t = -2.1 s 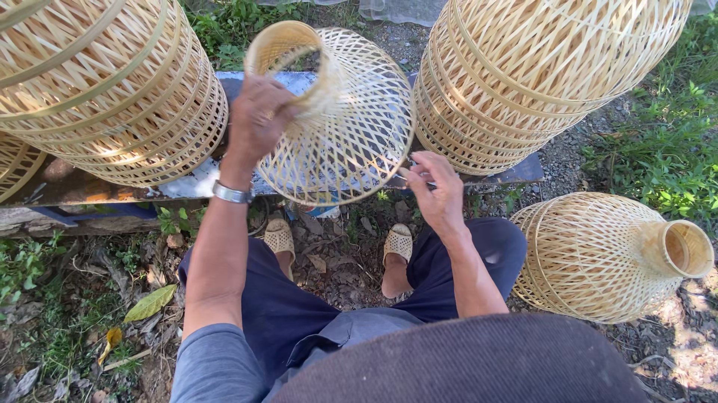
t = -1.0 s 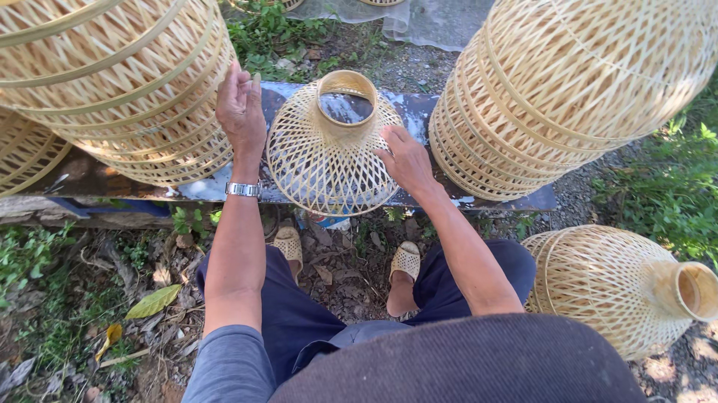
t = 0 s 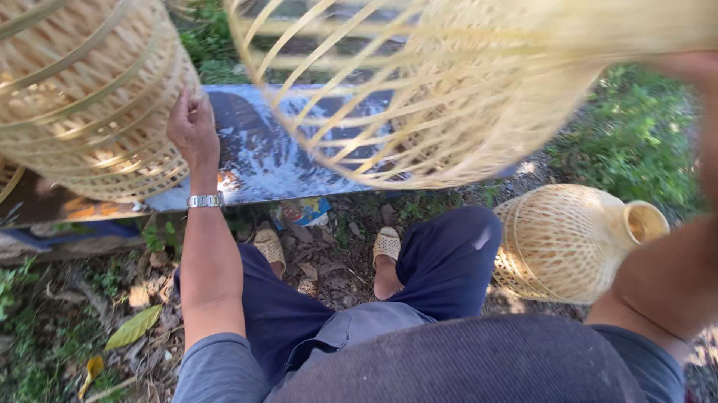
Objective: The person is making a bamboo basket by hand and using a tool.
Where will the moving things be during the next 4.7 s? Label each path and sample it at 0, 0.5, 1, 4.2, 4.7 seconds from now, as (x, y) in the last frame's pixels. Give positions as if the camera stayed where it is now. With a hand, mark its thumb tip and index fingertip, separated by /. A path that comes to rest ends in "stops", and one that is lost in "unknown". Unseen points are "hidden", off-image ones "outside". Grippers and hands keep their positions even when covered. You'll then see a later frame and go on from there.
woven bamboo basket with narrow neck: (449, 78) outside (640, 226) (600, 235) (600, 235)
woven bamboo basket with narrow neck: (546, 39) (546, 39) (546, 39) (306, 73) (304, 119)
left hand: (206, 101)/(190, 84) (237, 114)/(232, 100) (281, 122)/(276, 110) (217, 101)/(202, 86) (257, 111)/(247, 92)
right hand: (604, 80)/(617, 66) outside (663, 222)/(672, 239) (311, 33)/(311, 26) (317, 103)/(314, 88)

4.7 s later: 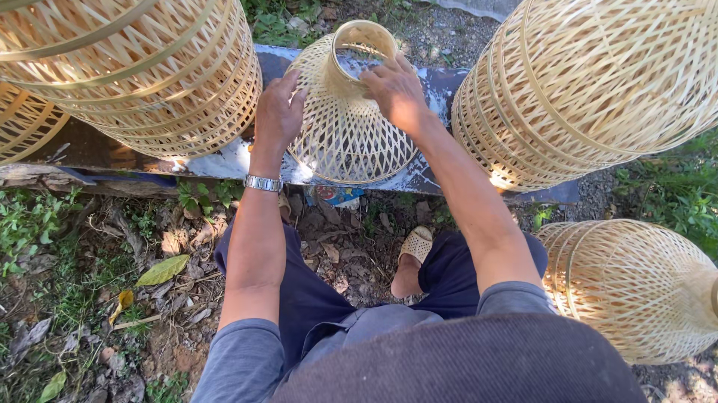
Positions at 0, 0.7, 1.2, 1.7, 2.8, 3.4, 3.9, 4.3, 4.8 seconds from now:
left hand: (303, 91)/(296, 69) (372, 86)/(371, 56) (372, 86)/(367, 78) (373, 87)/(365, 81) (370, 93)/(367, 87) (358, 90)/(364, 82) (357, 92)/(356, 81) (354, 91)/(356, 82) (366, 92)/(365, 92)
right hand: (366, 91)/(367, 76) (344, 173)/(346, 148) (341, 168)/(347, 149) (340, 169)/(344, 149) (353, 174)/(358, 156) (375, 181)/(381, 162) (354, 173)/(356, 152) (351, 175)/(353, 155) (367, 205)/(371, 192)

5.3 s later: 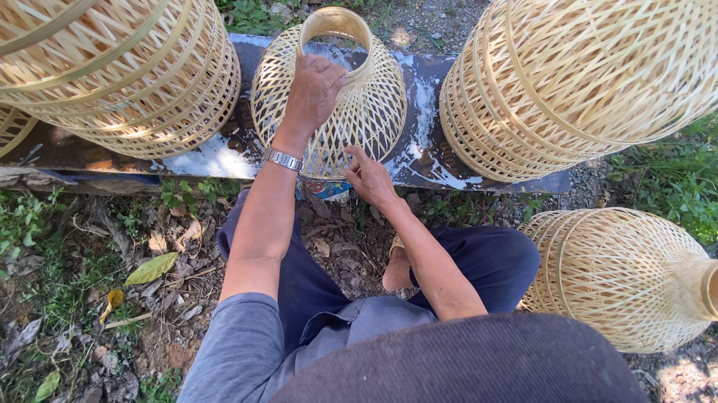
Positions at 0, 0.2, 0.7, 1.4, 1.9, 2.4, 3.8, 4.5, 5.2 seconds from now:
right hand: (346, 173)/(350, 150) (340, 177)/(342, 154) (354, 171)/(362, 151) (347, 175)/(349, 152) (350, 170)/(354, 148) (348, 169)/(352, 151) (340, 169)/(346, 147) (355, 200)/(362, 186) (363, 171)/(367, 149)

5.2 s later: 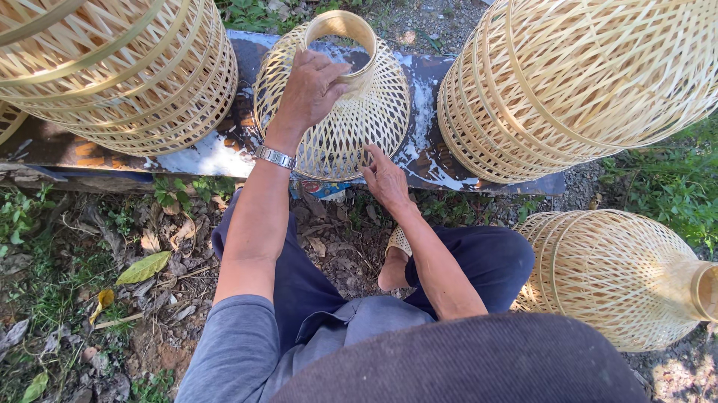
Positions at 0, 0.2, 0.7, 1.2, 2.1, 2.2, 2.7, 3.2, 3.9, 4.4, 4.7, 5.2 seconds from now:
woven bamboo basket with narrow neck: (333, 98) (331, 98) (360, 94) (357, 112) (362, 118) (362, 118) (361, 117) (362, 117) (351, 121) (361, 68) (358, 85) (346, 111)
left hand: (344, 87)/(344, 74) (343, 86)/(343, 74) (315, 74)/(312, 57) (287, 79)/(281, 63) (280, 83)/(277, 71) (280, 83)/(277, 71) (278, 82)/(276, 71) (279, 83)/(277, 73) (277, 73)/(266, 51) (265, 63)/(257, 58) (281, 68)/(272, 52) (345, 95)/(350, 87)
right hand: (362, 170)/(367, 148) (363, 169)/(366, 147) (425, 154)/(417, 144) (449, 162)/(404, 131) (434, 162)/(398, 126) (433, 162)/(398, 127) (431, 160)/(400, 125) (431, 161)/(401, 125) (416, 173)/(383, 134) (383, 166)/(384, 137) (359, 185)/(359, 161) (388, 215)/(390, 207)

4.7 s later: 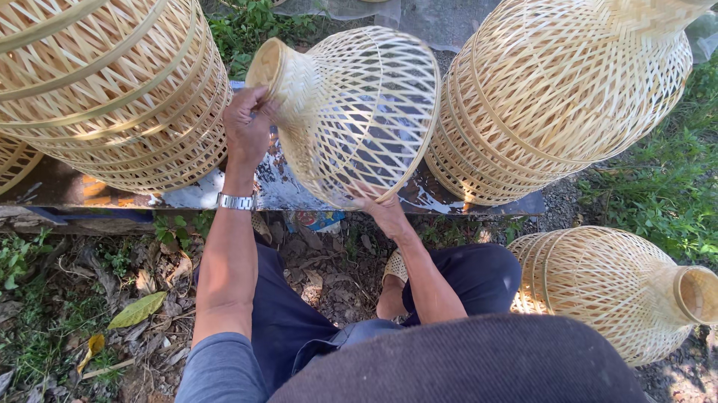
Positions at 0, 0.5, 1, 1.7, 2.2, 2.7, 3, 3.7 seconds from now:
woven bamboo basket with narrow neck: (350, 114) (340, 138) (328, 141) (330, 122) (359, 91) (329, 148) (320, 160) (306, 167)
left hand: (281, 102)/(273, 89) (339, 123)/(343, 116) (237, 91)/(218, 74) (223, 96)/(211, 80) (246, 142)/(297, 111) (237, 199)/(319, 141) (235, 207)/(311, 149) (244, 202)/(310, 152)
right hand: (356, 205)/(356, 183) (386, 234)/(388, 227) (384, 181)/(389, 167) (355, 108)/(373, 102) (454, 48)/(462, 26) (416, 121)/(427, 119) (404, 139)/(415, 132) (399, 150)/(408, 140)

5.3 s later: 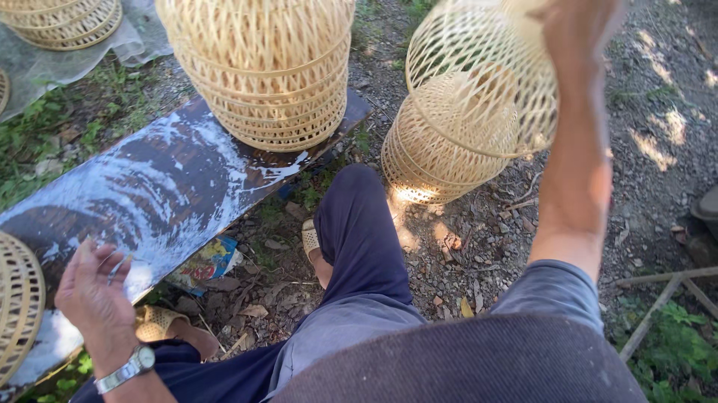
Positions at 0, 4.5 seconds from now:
woven bamboo basket with narrow neck: (258, 25) (93, 156)
left hand: (89, 252)/(91, 243) outside

